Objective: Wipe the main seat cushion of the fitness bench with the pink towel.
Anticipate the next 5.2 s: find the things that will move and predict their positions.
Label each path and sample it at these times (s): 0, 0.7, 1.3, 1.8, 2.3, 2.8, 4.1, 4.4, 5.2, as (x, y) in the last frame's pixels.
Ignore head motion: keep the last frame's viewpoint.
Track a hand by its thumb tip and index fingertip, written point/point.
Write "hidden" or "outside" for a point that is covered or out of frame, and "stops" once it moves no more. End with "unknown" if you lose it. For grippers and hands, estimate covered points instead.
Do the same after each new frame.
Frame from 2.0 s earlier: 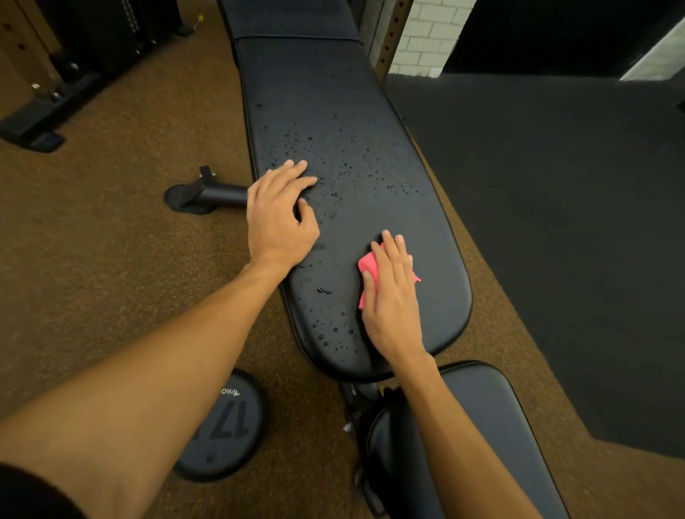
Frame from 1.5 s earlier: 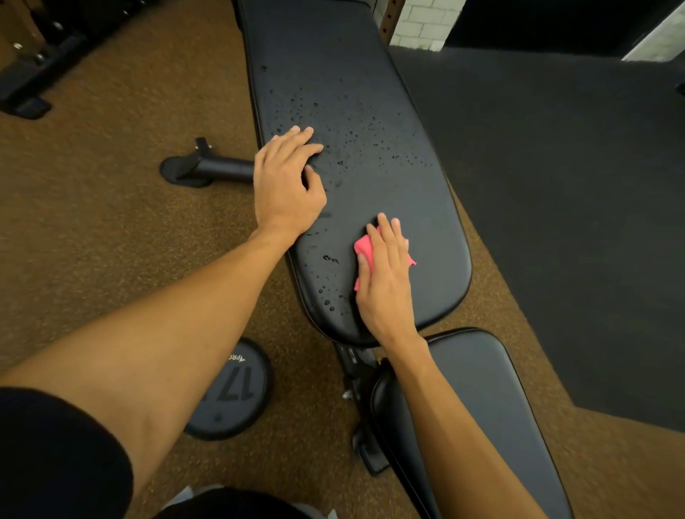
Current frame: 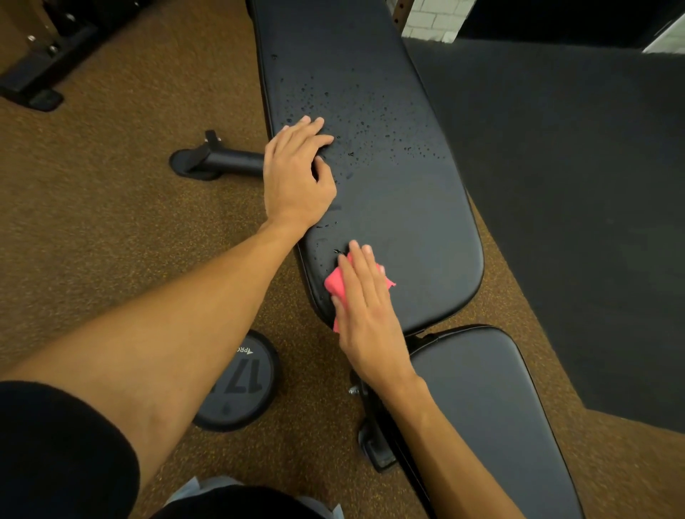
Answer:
pink towel: (347, 289) (366, 225) (342, 192) (337, 193) (321, 202) (328, 240) (300, 198) (320, 242) (296, 207)
left hand: (316, 158)/(326, 139) (309, 127)/(309, 105) (305, 121)/(310, 103) (300, 120)/(309, 103) (300, 124)/(310, 105) (297, 156)/(302, 126) (264, 160)/(265, 123) (269, 164)/(264, 129) (278, 195)/(272, 179)
right hand: (342, 292)/(350, 256) (359, 216)/(378, 191) (337, 188)/(351, 161) (330, 190)/(343, 162) (312, 202)/(323, 171) (320, 241)/(330, 206) (293, 206)/(309, 168) (310, 248)/(325, 214) (293, 249)/(306, 204)

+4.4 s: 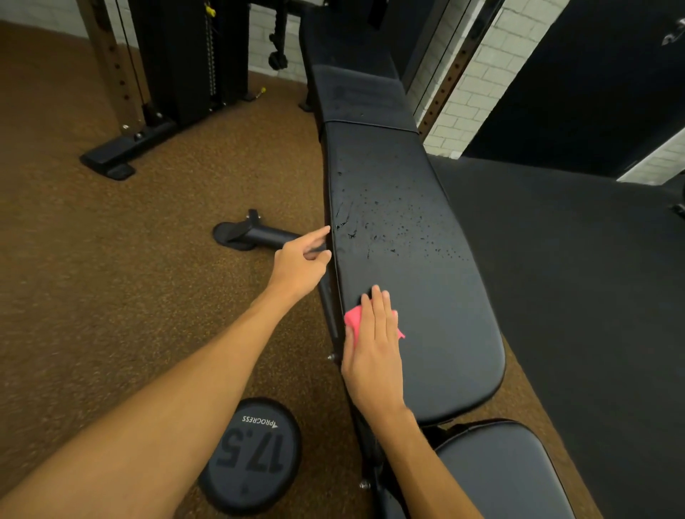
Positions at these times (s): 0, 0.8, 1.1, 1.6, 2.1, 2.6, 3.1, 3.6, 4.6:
pink towel: (363, 323) (350, 291) (353, 289) (334, 277) (339, 314) (356, 388) (325, 253) (332, 247) (329, 203)
left hand: (327, 252)/(326, 225) (334, 280)/(331, 266) (345, 270)/(330, 256) (330, 264)/(327, 276) (333, 296)/(326, 299) (346, 370)/(345, 373) (326, 249)/(321, 248) (332, 246)/(317, 229) (330, 198)/(317, 189)
right hand: (354, 328)/(369, 298) (348, 328)/(359, 290) (406, 296)/(408, 276) (414, 288)/(419, 268) (416, 289)/(418, 269) (415, 292)/(418, 272) (413, 290)/(418, 270) stops

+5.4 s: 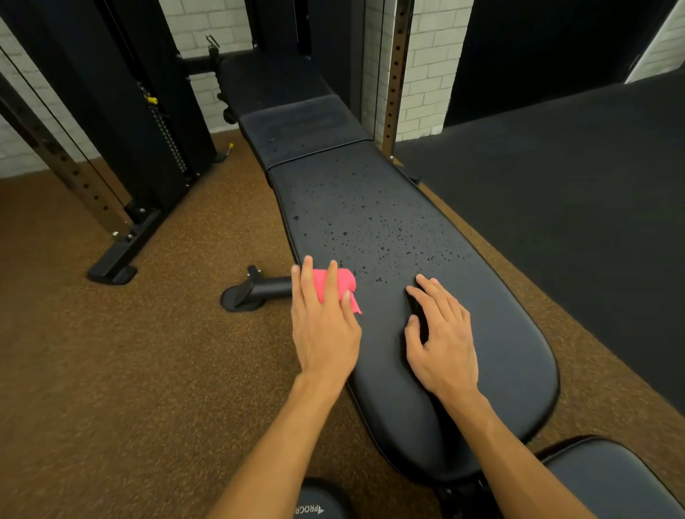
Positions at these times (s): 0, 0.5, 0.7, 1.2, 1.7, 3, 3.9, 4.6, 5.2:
pink towel: (334, 287) (343, 296) (330, 256) (356, 297) (337, 296) (338, 294) (369, 255) (389, 246) (358, 239)
left hand: (342, 292)/(327, 265) (349, 305)/(343, 275) (339, 264)/(331, 238) (375, 306)/(364, 263) (279, 264)/(286, 247) (302, 250)/(282, 226) (307, 231)/(277, 222) stops
right hand: (415, 316)/(413, 287) (416, 318)/(413, 287) (417, 317)/(412, 288) (417, 321)/(413, 291) (331, 293)/(356, 269) (332, 300)/(326, 269) (358, 258)/(358, 232) (377, 241)/(385, 220) (347, 239)/(351, 214)

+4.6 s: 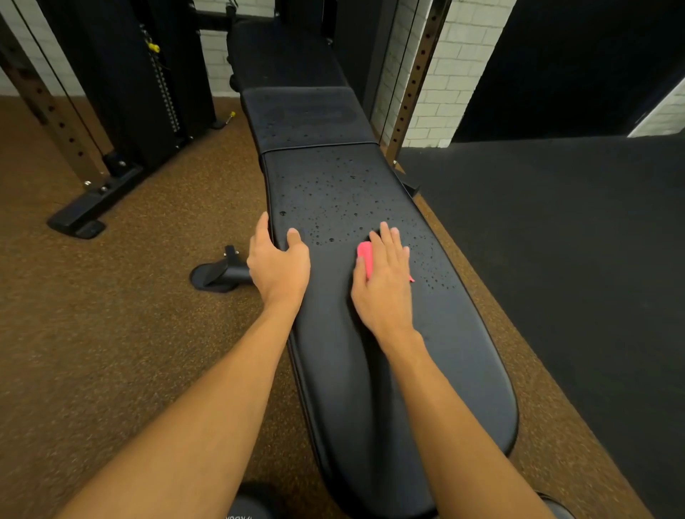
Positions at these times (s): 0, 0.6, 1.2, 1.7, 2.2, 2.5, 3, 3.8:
pink towel: (375, 261) (344, 248) (340, 261) (347, 280) (435, 278) (446, 293) (441, 268) (431, 274)
left hand: (290, 230)/(262, 212) (287, 231)/(262, 212) (278, 237)/(262, 214) (285, 231)/(261, 213) (329, 234)/(285, 206) stops
right hand: (364, 255)/(375, 234) (332, 247)/(342, 220) (329, 259)/(334, 232) (337, 279)/(339, 248) (427, 272)/(441, 253) (440, 287)/(451, 265) (436, 261)/(449, 246) (421, 271)/(430, 247)

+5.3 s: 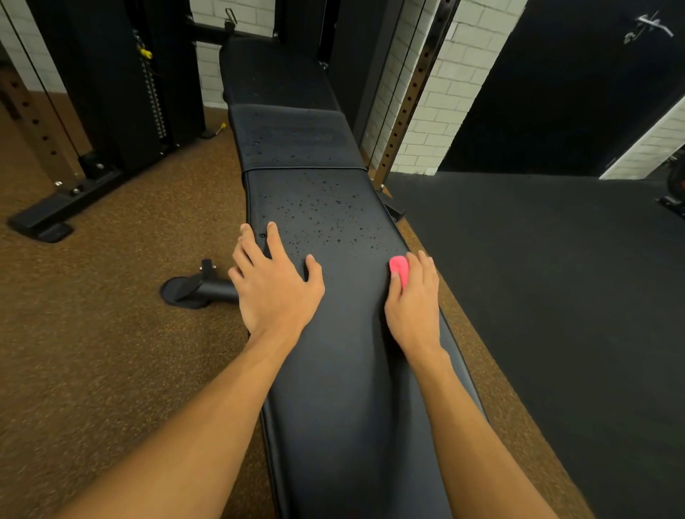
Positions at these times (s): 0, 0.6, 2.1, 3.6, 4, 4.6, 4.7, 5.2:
pink towel: (404, 272) (381, 249) (438, 293) (373, 225) (376, 233) (336, 265) (349, 280) (347, 277)
left hand: (308, 258)/(267, 228) (307, 260)/(267, 228) (308, 259)/(267, 228) (278, 252)/(249, 223) (272, 250)/(241, 225) (267, 253)/(241, 226) stops
right hand: (398, 272)/(411, 257) (371, 249)/(384, 230) (427, 285)/(426, 277) (367, 220)/(379, 205) (369, 229)/(381, 213) (327, 270)/(330, 240) (342, 282)/(344, 251) (338, 276)/(348, 250)

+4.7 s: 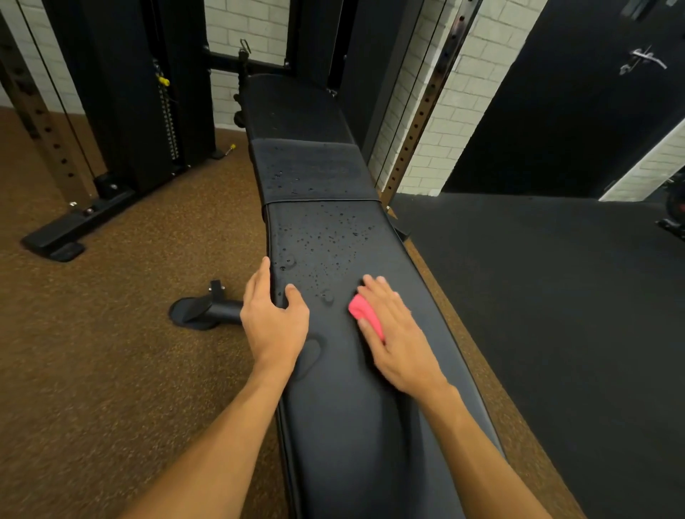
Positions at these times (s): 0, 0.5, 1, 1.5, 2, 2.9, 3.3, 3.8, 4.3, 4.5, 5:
pink towel: (368, 314) (365, 310) (367, 295) (372, 291) (382, 271) (371, 273) (348, 272) (349, 269) (353, 269) (337, 248) (317, 256)
left hand: (287, 285)/(262, 259) (286, 288)/(263, 259) (284, 291)/(263, 259) (287, 279)/(266, 260) (285, 260)/(263, 254) (277, 263)/(264, 257) (276, 263)/(263, 258) (273, 266)/(264, 258) (270, 266)/(263, 258) stops
right hand: (361, 316)/(362, 284) (357, 310)/(366, 283) (359, 292)/(373, 270) (363, 287)/(377, 264) (374, 268)/(390, 250) (363, 271)/(375, 250) (340, 272)/(349, 246) (340, 267)/(355, 244) (344, 267)/(357, 243) (325, 247)/(341, 225) (306, 260)/(314, 234)

